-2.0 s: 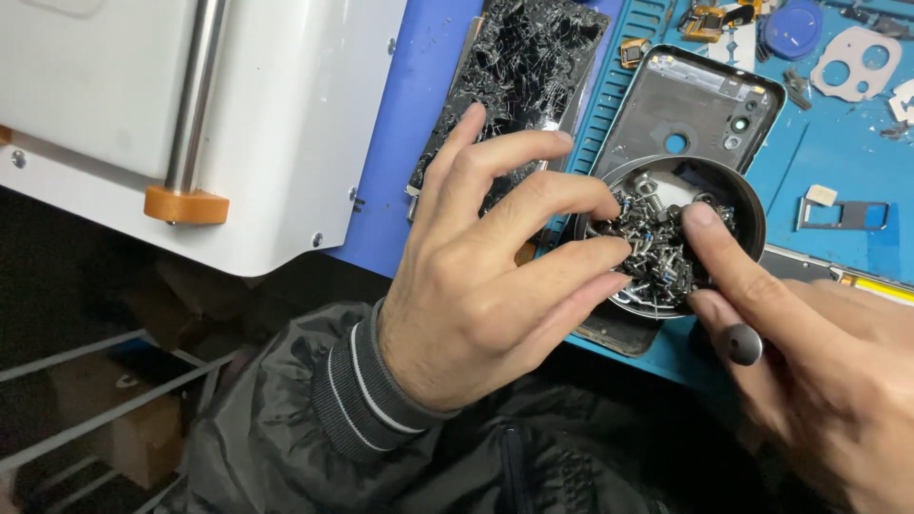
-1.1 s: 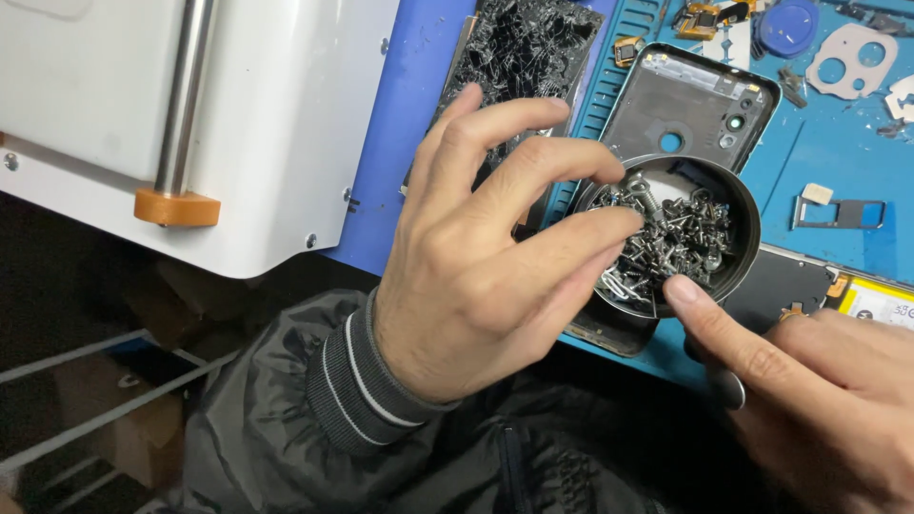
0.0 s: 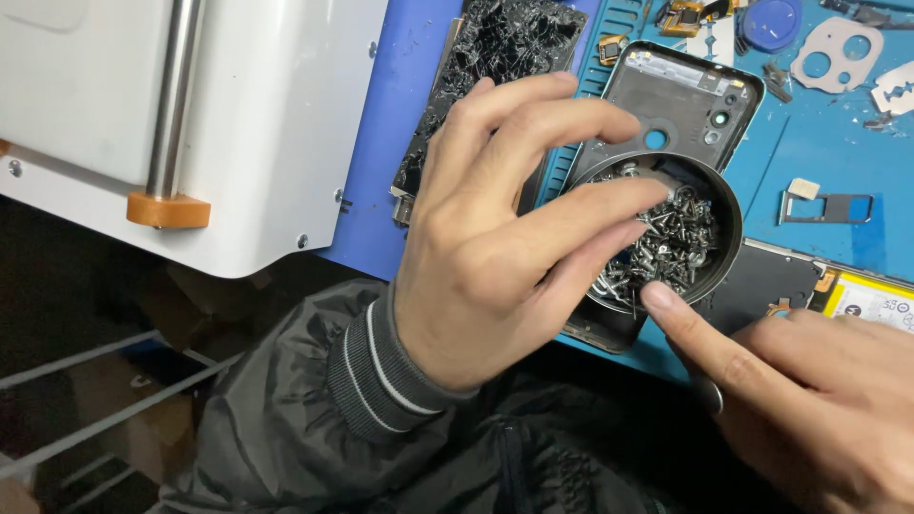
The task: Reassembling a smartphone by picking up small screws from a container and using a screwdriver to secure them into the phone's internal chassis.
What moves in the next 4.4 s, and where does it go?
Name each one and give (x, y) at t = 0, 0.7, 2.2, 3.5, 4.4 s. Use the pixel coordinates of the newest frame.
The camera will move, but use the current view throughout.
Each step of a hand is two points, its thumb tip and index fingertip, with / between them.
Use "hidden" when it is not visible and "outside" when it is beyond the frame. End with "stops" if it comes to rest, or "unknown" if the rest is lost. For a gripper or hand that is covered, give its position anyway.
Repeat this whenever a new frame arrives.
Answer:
black and blue precision screwdriver: (706, 391) (712, 378) (707, 372) (686, 332) outside
left hand: (637, 222)/(659, 195) (634, 275)/(633, 249) (647, 276)/(655, 262) (629, 279)/(640, 239) outside
right hand: (732, 392)/(657, 290) (736, 371)/(671, 286) (742, 385)/(670, 280) (703, 259)/(696, 214) outside

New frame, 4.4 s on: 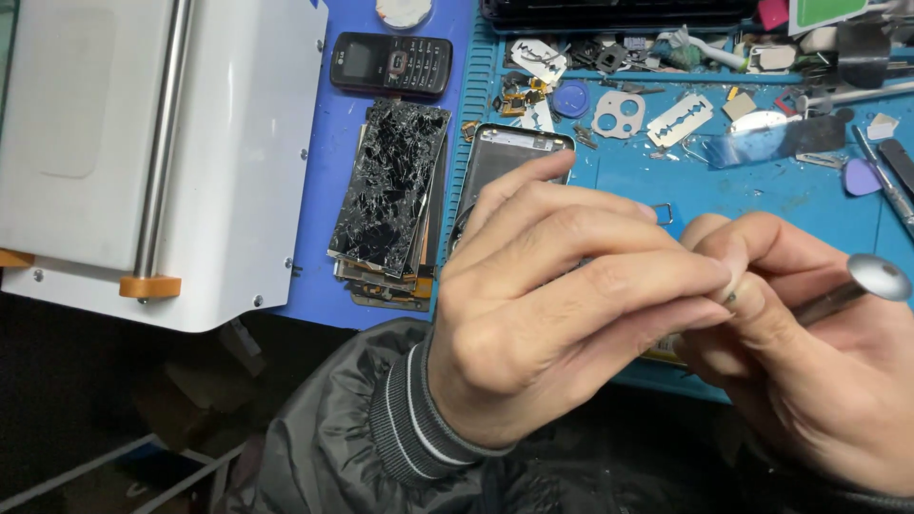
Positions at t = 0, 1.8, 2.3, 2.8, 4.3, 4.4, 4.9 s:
black and blue precision screwdriver: (843, 293) outside outside outside outside outside outside
tiny metal screw: (730, 298) (901, 325) (880, 328) hidden hidden hidden hidden
left hand: (710, 297)/(707, 273) (855, 325)/(878, 313) (871, 326)/(888, 324) (851, 360)/(847, 341) (842, 308)/(849, 303) (873, 303)/(865, 309) (884, 320)/(855, 319)
right hand: (726, 283)/(700, 293) outside outside (901, 343)/outside outside outside/(911, 311) outside

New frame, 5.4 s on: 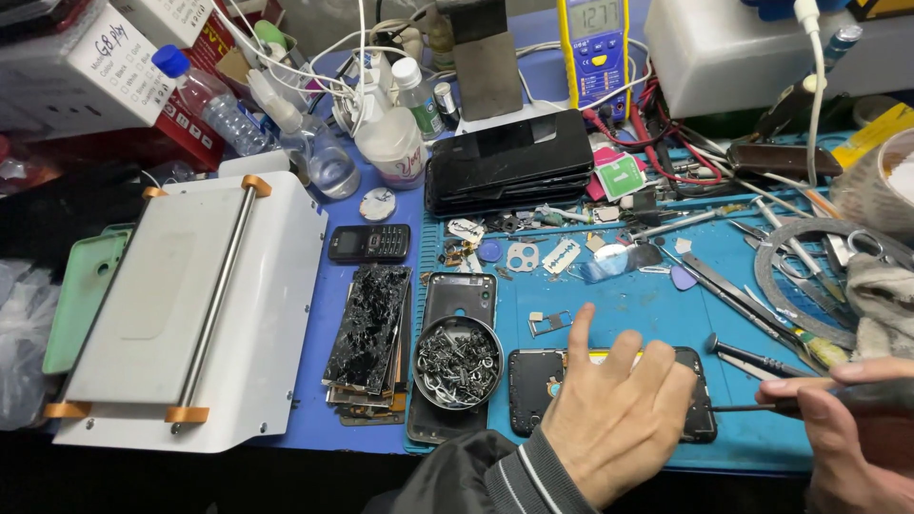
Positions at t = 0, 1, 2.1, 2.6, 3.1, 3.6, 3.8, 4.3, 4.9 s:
black and blue precision screwdriver: (828, 401) (832, 384) (844, 384) (829, 373) (819, 389) (820, 414) (810, 421) (804, 421) (812, 412)
left hand: (676, 384)/(674, 385) (689, 404)/(685, 402) (706, 405)/(698, 351) (699, 407)/(691, 346) (689, 389)/(683, 326) (696, 426)/(686, 354) (698, 442)/(689, 362) (700, 436)/(684, 355) (697, 457)/(698, 430)
right hand: (816, 400)/(810, 370) (814, 374)/(845, 335) (834, 375)/(848, 337) (845, 382)/(861, 286) (793, 407)/(799, 414) (846, 423)/(851, 366) (824, 437)/(822, 405) (822, 447)/(808, 429) (854, 471)/(827, 455)

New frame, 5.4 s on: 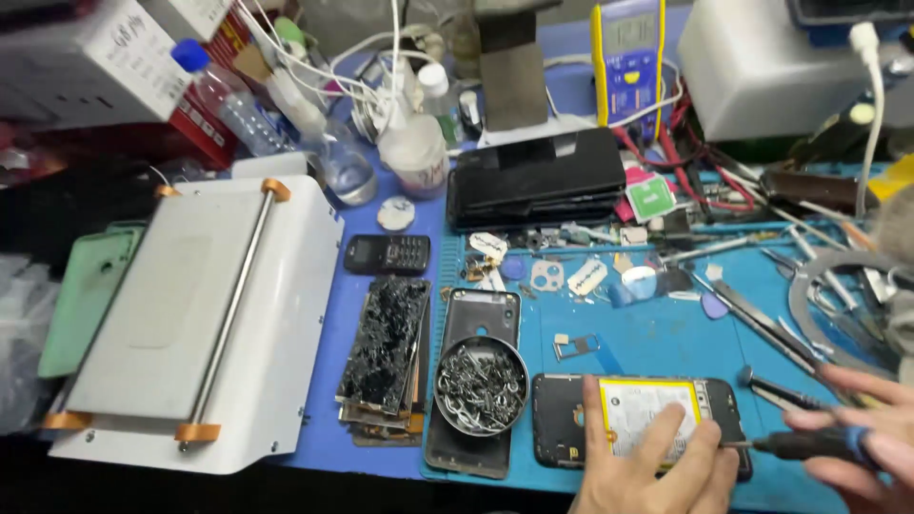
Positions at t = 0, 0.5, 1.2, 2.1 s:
black and blue precision screwdriver: (814, 444) (800, 421) (816, 423) (810, 422)
right hand: (830, 445)/(809, 402) (825, 418)/(816, 351) (833, 428)/(829, 364) (835, 428)/(851, 402)

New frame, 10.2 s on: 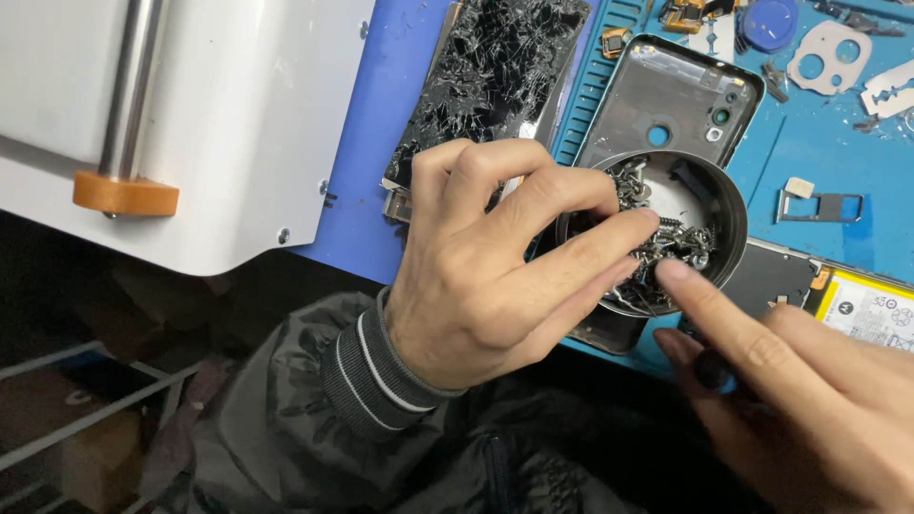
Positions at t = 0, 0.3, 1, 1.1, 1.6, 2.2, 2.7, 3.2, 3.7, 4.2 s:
black and blue precision screwdriver: (713, 370) (721, 358) (710, 343) (709, 337) (701, 337) (688, 347) (669, 350) stops
left hand: (628, 246)/(648, 215) (619, 253)/(657, 218) (637, 235)/(680, 215) (630, 234)/(661, 222) (643, 237)/(668, 225) (629, 233)/(652, 220) (620, 216)/(621, 224) (606, 205)/(605, 215) (627, 221)/(615, 220) (627, 214)/(604, 225)
right hand: (702, 350)/(670, 263) (699, 350)/(679, 255) (702, 357)/(673, 247) (705, 359)/(668, 246) (694, 346)/(669, 235) (691, 353)/(663, 240) (670, 346)/(640, 253) stops

